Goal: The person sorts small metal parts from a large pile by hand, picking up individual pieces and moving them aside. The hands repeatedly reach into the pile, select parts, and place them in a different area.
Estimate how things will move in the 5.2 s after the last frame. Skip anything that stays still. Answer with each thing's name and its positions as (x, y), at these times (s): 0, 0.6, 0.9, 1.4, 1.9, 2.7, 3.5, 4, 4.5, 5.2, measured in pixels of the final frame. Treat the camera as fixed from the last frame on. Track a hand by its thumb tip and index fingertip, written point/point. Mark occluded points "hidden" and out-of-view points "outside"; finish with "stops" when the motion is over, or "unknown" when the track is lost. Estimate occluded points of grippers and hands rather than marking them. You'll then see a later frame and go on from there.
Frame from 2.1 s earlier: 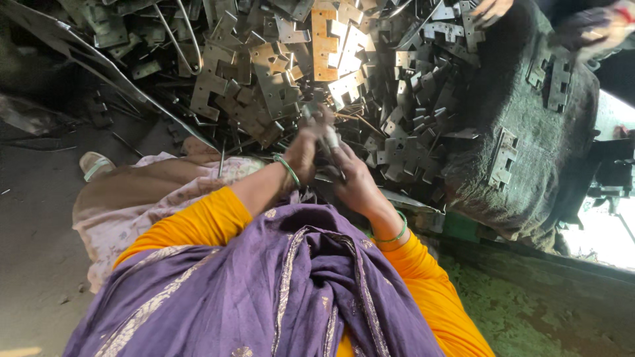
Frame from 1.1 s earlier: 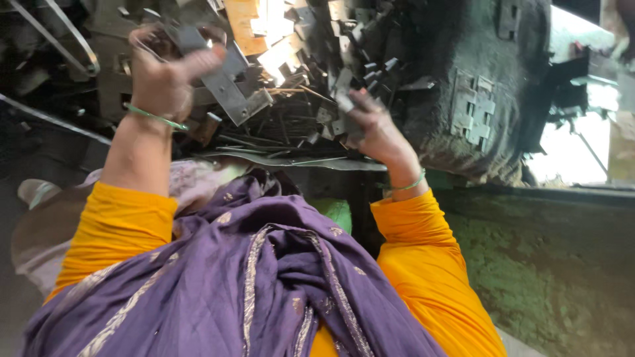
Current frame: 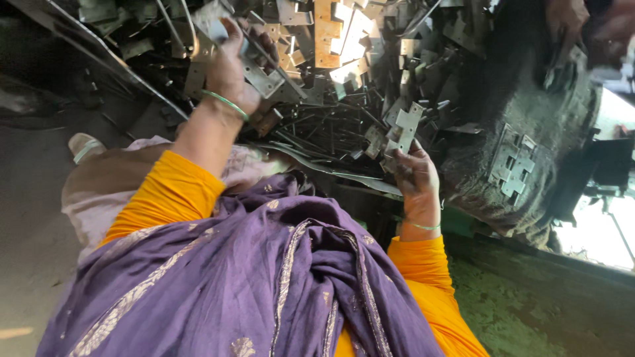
large notched hinge leaf: (246, 65) (348, 128) (439, 133) (541, 170) (539, 178) stops
small notched hinge leaf: (405, 129) (357, 133) (431, 139) (539, 173) hidden hidden hidden hidden hidden hidden
large notched hinge leaf: hidden hidden (239, 84) (261, 72) (269, 106) (281, 122) (303, 142) (435, 126) (523, 150) (508, 159)
small notched hinge leaf: hidden hidden hidden hidden (419, 132) (401, 151) (319, 153) (447, 129) (533, 156) (517, 163)
large notched hinge leaf: hidden hidden hidden hidden hidden hidden hidden hidden (291, 89) (231, 47)
left hand: (228, 24)/(253, 31) (352, 157)/(340, 126) (294, 139)/(280, 124) (247, 45)/(265, 56) (256, 109)/(267, 100) (275, 121)/(280, 112) (293, 118)/(319, 126) (293, 97)/(272, 66) (291, 102)/(269, 65) (211, 10)/(225, 4)
right hand: (398, 149)/(401, 130) (357, 160)/(361, 132) (428, 164)/(439, 142) (530, 173)/(546, 162) (402, 142)/(411, 116) (404, 142)/(398, 144) (316, 167)/(309, 148) (428, 145)/(441, 119) (478, 152)/(493, 132) (393, 156)/(406, 120)

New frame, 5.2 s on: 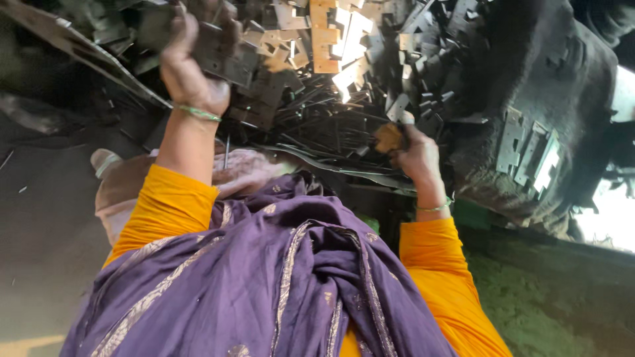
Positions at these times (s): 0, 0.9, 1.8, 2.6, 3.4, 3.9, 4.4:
large notched hinge leaf: (218, 55) (260, 76) (457, 107) (514, 145) stops
small notched hinge leaf: (399, 111) (374, 134) (459, 114) (525, 150) stops
large notched hinge leaf: hidden hidden hidden (195, 53) (281, 91) (312, 135) (582, 137)
small notched hinge leaf: hidden hidden hidden hidden (411, 128) (322, 142) (586, 143)
left hand: (196, 21)/(210, 14) (274, 55)/(284, 61) (230, 91)/(210, 81) (225, 74)/(205, 41) (293, 95)/(297, 87) (325, 124)/(330, 116) (264, 116)/(266, 82)
right hand: (395, 151)/(406, 114) (378, 138)/(374, 125) (464, 135)/(471, 113) (377, 123)/(394, 94) (419, 113)/(416, 102) (325, 164)/(321, 136) (559, 153)/(588, 152)

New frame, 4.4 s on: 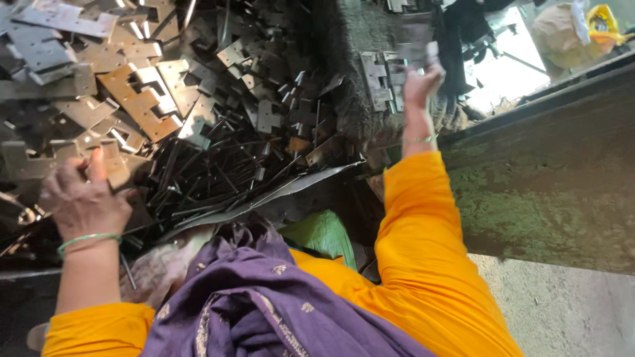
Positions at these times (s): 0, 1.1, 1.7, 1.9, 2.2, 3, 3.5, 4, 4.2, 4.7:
large notched hinge leaf: (79, 159) outside (113, 195) (13, 209) (106, 206) (332, 68) (383, 82) (383, 82) (383, 82) hidden
small notched hinge leaf: hidden hidden (232, 124) (231, 149) (211, 161) (338, 71) (387, 82) (387, 82) (387, 82) hidden
large notched hinge leaf: hidden hidden hidden hidden hidden (43, 187) outside outside outside (10, 259)
small notched hinge leaf: hidden hidden hidden hidden hidden hidden hidden (163, 135) (97, 154) hidden
left hand: (127, 194)/(100, 165) outside (139, 186)/(134, 180) (67, 173)/(62, 169) (113, 177)/(125, 162) (91, 187)/(67, 171) (23, 174)/(18, 164) outside (90, 149)/(88, 136) (182, 173)/(178, 172)
right hand: (407, 67)/(427, 54) (252, 129)/(242, 114) (273, 109)/(266, 95) (262, 141)/(257, 122) (242, 154)/(238, 129) (339, 96)/(345, 81) (313, 96)/(308, 80) (245, 110)/(230, 93) (221, 119)/(195, 98) (230, 84)/(225, 61)

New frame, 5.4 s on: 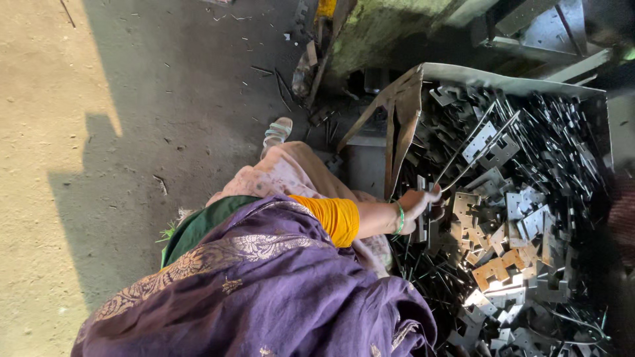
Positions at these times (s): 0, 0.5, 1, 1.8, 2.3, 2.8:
large notched hinge leaf: (422, 208) (470, 225) (540, 264) outside outside outside
small notched hinge leaf: hidden (529, 287) outside outside outside outside
left hand: (445, 203)/(438, 209) (427, 225)/(440, 227) (440, 220)/(444, 237) unknown
right hand: (462, 287)/(464, 276) (472, 287)/(474, 279) (432, 277)/(458, 264) outside outside (431, 340)/(450, 345)

